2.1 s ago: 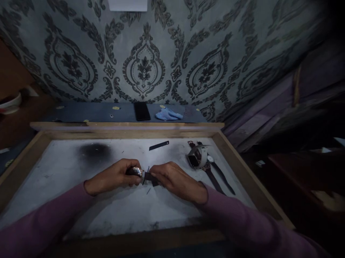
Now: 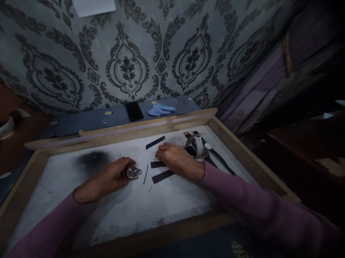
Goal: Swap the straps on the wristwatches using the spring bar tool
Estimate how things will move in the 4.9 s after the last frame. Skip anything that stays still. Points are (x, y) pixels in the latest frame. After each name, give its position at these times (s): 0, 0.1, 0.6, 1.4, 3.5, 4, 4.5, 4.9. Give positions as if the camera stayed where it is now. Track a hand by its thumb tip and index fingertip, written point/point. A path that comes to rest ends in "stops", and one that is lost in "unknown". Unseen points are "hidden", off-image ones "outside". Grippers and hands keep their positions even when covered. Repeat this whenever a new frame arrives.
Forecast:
gold watch case: hidden hidden hidden hidden hidden (8, 136) (43, 137) (107, 176)
black strap half with tan lining: hidden hidden hidden hidden hidden hidden (24, 131) (95, 165)
left hand: (130, 179)/(136, 168) (131, 179)/(136, 168) (132, 176)/(133, 170) (117, 153)/(113, 160) (36, 138)/(37, 136) (3, 129)/(8, 127) (4, 130)/(21, 138) (85, 164)/(92, 171)
right hand: (161, 156)/(162, 161) (161, 156)/(161, 161) (162, 156)/(160, 161) (153, 154)/(162, 159) unknown

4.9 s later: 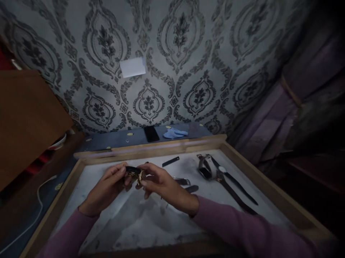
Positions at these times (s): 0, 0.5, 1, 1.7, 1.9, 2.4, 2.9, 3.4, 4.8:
gold watch case: (140, 178) (146, 179) (149, 175) (152, 175) (151, 175) (151, 177) (140, 206) (142, 201) (143, 189)
black strap half with tan lining: (133, 170) (131, 174) (133, 177) (133, 182) (134, 184) (134, 187) (132, 179) (144, 181) (154, 184)
black strap half with gold clasp: (131, 179) (131, 184) (125, 184) (141, 180) (141, 182) (141, 185) (127, 214) (130, 211) (132, 200)
left hand: (129, 167)/(129, 174) (125, 169)/(126, 178) (126, 173)/(120, 189) (134, 183)/(125, 193) (135, 186)/(126, 194) (135, 191)/(126, 198) (130, 185)/(120, 196) (137, 188)/(135, 199) (139, 207)/(138, 211)
right hand: (141, 182)/(137, 170) (143, 182)/(142, 174) (146, 177)/(147, 175) (148, 178)/(149, 175) (147, 178)/(149, 175) (148, 175)/(149, 179) (134, 204)/(141, 205) (139, 202)/(138, 193) (151, 185)/(148, 189)

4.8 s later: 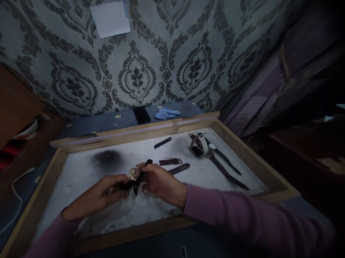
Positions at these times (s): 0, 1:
gold watch case: (134, 174) (129, 184)
black strap half with tan lining: (146, 168) (143, 175)
left hand: (131, 192)/(130, 196) (127, 182)/(125, 192)
right hand: (143, 169)/(139, 173) (132, 183)/(136, 183)

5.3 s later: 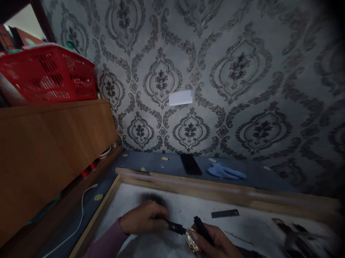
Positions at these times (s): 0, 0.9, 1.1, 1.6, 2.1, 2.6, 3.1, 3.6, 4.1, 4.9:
gold watch case: hidden (192, 239) (191, 241) (181, 236) (182, 236) (185, 239) stops
black strap half with tan lining: hidden (211, 236) (212, 239) (199, 241) (195, 249) (194, 252) (194, 249) (194, 247) (196, 244) hidden
black strap half with gold clasp: (176, 228) (176, 229) (175, 228) (161, 257) outside outside outside outside outside outside
left hand: (170, 229)/(164, 232) (193, 239)/(191, 243) (194, 239)/(190, 243) (185, 227)/(182, 237) (185, 227)/(180, 237) (187, 228)/(183, 239) (187, 229)/(182, 237) (188, 226)/(182, 236) (187, 226)/(182, 236) (191, 232)/(183, 240)

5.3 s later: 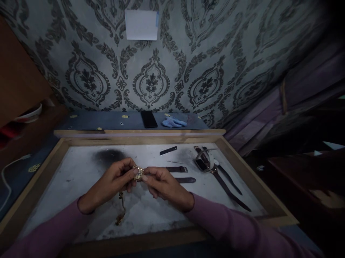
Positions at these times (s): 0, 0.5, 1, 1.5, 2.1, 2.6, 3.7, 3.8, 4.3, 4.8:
gold watch case: (139, 173) (137, 174) (139, 177) (141, 174) (144, 176) (144, 175) (139, 184) (139, 185) (143, 178) (138, 178)
black strap half with tan lining: hidden hidden hidden hidden hidden hidden hidden (152, 176) (155, 171) (151, 169)
black strap half with gold clasp: (122, 204) (121, 205) (118, 208) (121, 195) (129, 178) (130, 176) (130, 181) (130, 182) (127, 176) (123, 171)
left hand: (144, 168)/(137, 176) (139, 174)/(146, 178) (141, 185)/(149, 172) (139, 182)/(137, 184) (139, 183)/(137, 183) (140, 178)/(139, 183) (131, 177)/(130, 187) (132, 177)/(131, 188) (133, 165)/(130, 179) (136, 169)/(129, 179)
right hand: (140, 174)/(140, 184) (143, 173)/(142, 181) (140, 179)/(143, 178) (142, 174)/(146, 174) (143, 172)/(148, 173) (142, 175)/(144, 175) (139, 185)/(142, 179) (138, 186)/(143, 177) (142, 175)/(143, 174) (134, 179)/(140, 173)

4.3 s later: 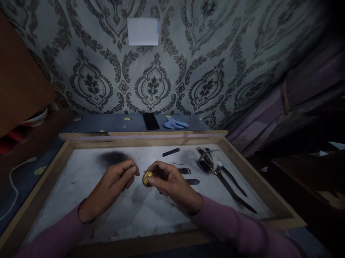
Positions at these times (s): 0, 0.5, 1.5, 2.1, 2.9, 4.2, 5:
gold watch case: (148, 179) (143, 179) (131, 168) (127, 167) (140, 204) hidden hidden
black strap half with tan lining: (159, 172) (155, 171) (145, 167) (141, 164) (136, 162) stops
black strap half with gold clasp: (131, 178) (128, 173) (107, 191) (106, 191) (125, 194) hidden (142, 187)
left hand: (138, 167)/(135, 181) (141, 171)/(134, 181) (133, 163)/(125, 170) (128, 162)/(122, 169) (134, 196)/(137, 184) unknown
right hand: (146, 177)/(147, 175) (139, 181)/(144, 175) (141, 156)/(133, 166) (129, 163)/(125, 167) (137, 196)/(134, 197) unknown

